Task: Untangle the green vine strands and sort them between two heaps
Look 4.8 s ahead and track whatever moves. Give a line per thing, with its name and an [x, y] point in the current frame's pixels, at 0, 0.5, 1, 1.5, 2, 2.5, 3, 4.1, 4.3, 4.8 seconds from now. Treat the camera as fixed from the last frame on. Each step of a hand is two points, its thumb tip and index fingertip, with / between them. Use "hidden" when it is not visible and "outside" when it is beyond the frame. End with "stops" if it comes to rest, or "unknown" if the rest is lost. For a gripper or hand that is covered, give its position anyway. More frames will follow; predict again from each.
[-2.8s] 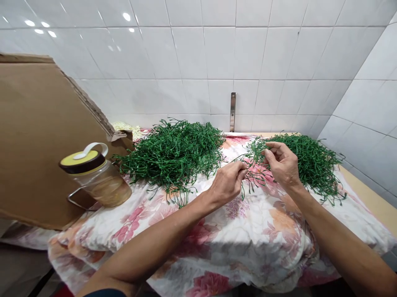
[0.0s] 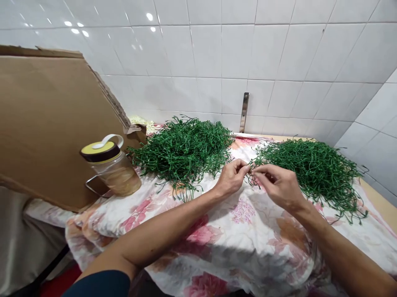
left hand: [252, 166]/[249, 172] [254, 168]/[250, 175] [254, 166]/[251, 174] [257, 169]/[254, 176] [256, 173]/[253, 178] [257, 175]/[255, 179] [256, 174]/[254, 179] [252, 170]/[253, 173] [252, 170]/[253, 174] [251, 169]/[249, 174]
right hand: [258, 174]/[254, 173] [262, 169]/[260, 170] [257, 173]/[256, 171] [258, 173]/[256, 179] [257, 174]/[264, 183] [255, 181]/[260, 186] [255, 175]/[264, 182] [250, 174]/[253, 183] [251, 173]/[256, 179] [251, 175]/[256, 186]

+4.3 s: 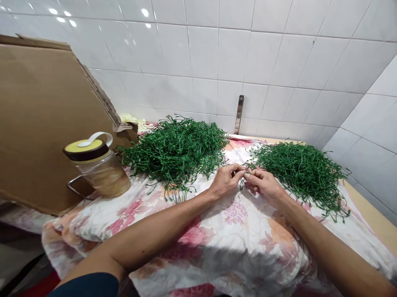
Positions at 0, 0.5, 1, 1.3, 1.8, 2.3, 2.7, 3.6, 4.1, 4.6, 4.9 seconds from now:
small tangle of green vine strands: [244, 176] [244, 175] [244, 175] [245, 173] [245, 172] [240, 168] [240, 174] [241, 178] [242, 176] [238, 176] [245, 175]
left hand: [246, 172]/[247, 175] [245, 170]/[242, 176] [246, 173]/[245, 176] [245, 175]/[247, 177] [245, 173]/[245, 176] [238, 165]/[236, 170] [244, 167]/[240, 173] [249, 169]/[246, 174] [244, 172]/[243, 175] [243, 164]/[240, 171] [247, 168]/[243, 173]
right hand: [245, 175]/[249, 181] [245, 176]/[249, 188] [245, 178]/[248, 188] [248, 179]/[246, 184] [247, 179]/[252, 189] [245, 178]/[252, 189] [248, 172]/[245, 174] [245, 174]/[241, 174] [244, 178]/[247, 187] [286, 156]/[284, 153] [290, 156]/[291, 148]

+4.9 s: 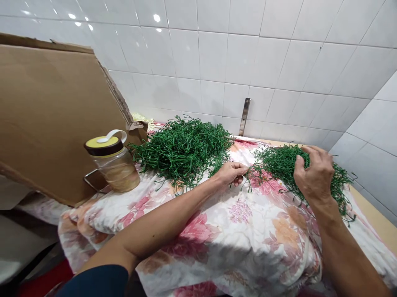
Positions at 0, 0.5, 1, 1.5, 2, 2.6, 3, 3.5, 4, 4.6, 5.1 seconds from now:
right hand: [295, 158]/[296, 150] [255, 174]/[256, 173] [253, 173]/[252, 179] [254, 173]/[253, 177] [255, 175]/[253, 176] [249, 177]/[250, 181] [249, 177]/[249, 180] [250, 176]/[254, 179] [248, 177]/[249, 180] [249, 176]/[252, 181] [251, 177]/[255, 186]

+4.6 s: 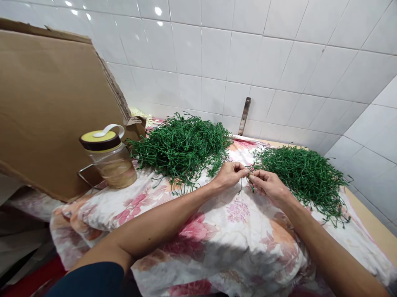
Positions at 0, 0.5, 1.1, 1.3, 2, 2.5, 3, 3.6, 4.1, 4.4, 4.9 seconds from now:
small tangle of green vine strands: [247, 177] [247, 175] [245, 170] [241, 173] [247, 175] [248, 175] [240, 169] [242, 174] [244, 175] [247, 178] [246, 179]
left hand: [250, 172]/[247, 175] [248, 172]/[245, 176] [244, 163]/[240, 168] [248, 166]/[242, 171] [252, 170]/[247, 174] [251, 172]/[247, 175] [242, 161]/[238, 166] [251, 166]/[245, 172] [253, 167]/[247, 173] [253, 170]/[248, 173] [253, 172]/[249, 176]
right hand: [249, 176]/[251, 181] [250, 177]/[254, 186] [260, 169]/[259, 174] [290, 159]/[288, 158] [251, 177]/[248, 176] [248, 179]/[247, 182] [244, 184]/[242, 187] [290, 161]/[289, 154] [249, 179]/[246, 178] [248, 180]/[249, 183] [248, 178]/[251, 183]

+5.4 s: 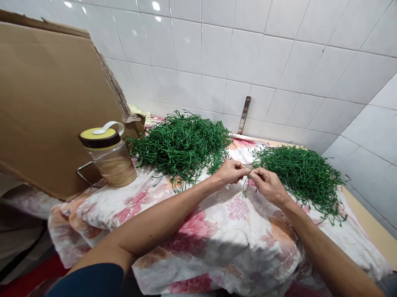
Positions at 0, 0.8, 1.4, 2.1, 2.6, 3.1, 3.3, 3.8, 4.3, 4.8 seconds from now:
small tangle of green vine strands: [247, 179] [244, 172] [248, 175] [250, 173] [245, 165] [252, 167] [251, 168] [250, 170] [248, 176] [251, 176]
left hand: [253, 171]/[246, 176] [252, 160]/[244, 167] [254, 164]/[249, 170] [252, 166]/[246, 172] [246, 158]/[240, 164] [250, 167]/[245, 172] [250, 168]/[245, 173] [248, 168]/[244, 173] [250, 168]/[246, 173] [253, 168]/[248, 172]
right hand: [250, 173]/[253, 182] [251, 172]/[246, 175] [248, 175]/[244, 178] [248, 175]/[251, 185] [257, 171]/[254, 174] [262, 166]/[259, 168] [256, 168]/[255, 174] [253, 170]/[250, 174] [249, 172]/[247, 179] [252, 170]/[248, 180]

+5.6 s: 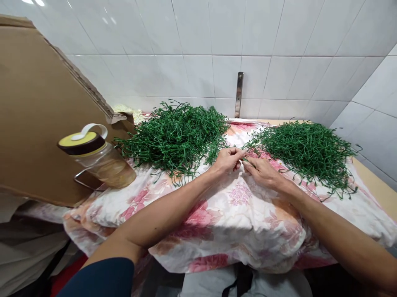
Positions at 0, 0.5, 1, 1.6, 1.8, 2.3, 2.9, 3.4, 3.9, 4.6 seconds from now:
small tangle of green vine strands: [244, 158] [238, 151] [230, 145] [229, 139] [229, 139] [249, 120] [240, 127] [240, 130] [237, 121] [240, 125]
left hand: [250, 150]/[245, 159] [242, 146]/[238, 150] [231, 130]/[232, 133] [225, 124]/[226, 131] [224, 121]/[228, 124] [246, 144]/[245, 148] [250, 150]/[249, 150] [246, 145]/[238, 151] [214, 126]/[219, 122] [221, 139]/[222, 137]
right hand: [244, 163]/[247, 172] [258, 152]/[257, 158] [302, 116]/[312, 104] [240, 134]/[229, 130] [237, 127]/[234, 130] [263, 83]/[264, 87] [243, 97]/[245, 103] [249, 97]/[251, 105] [262, 106]/[265, 118] [259, 101]/[259, 116]

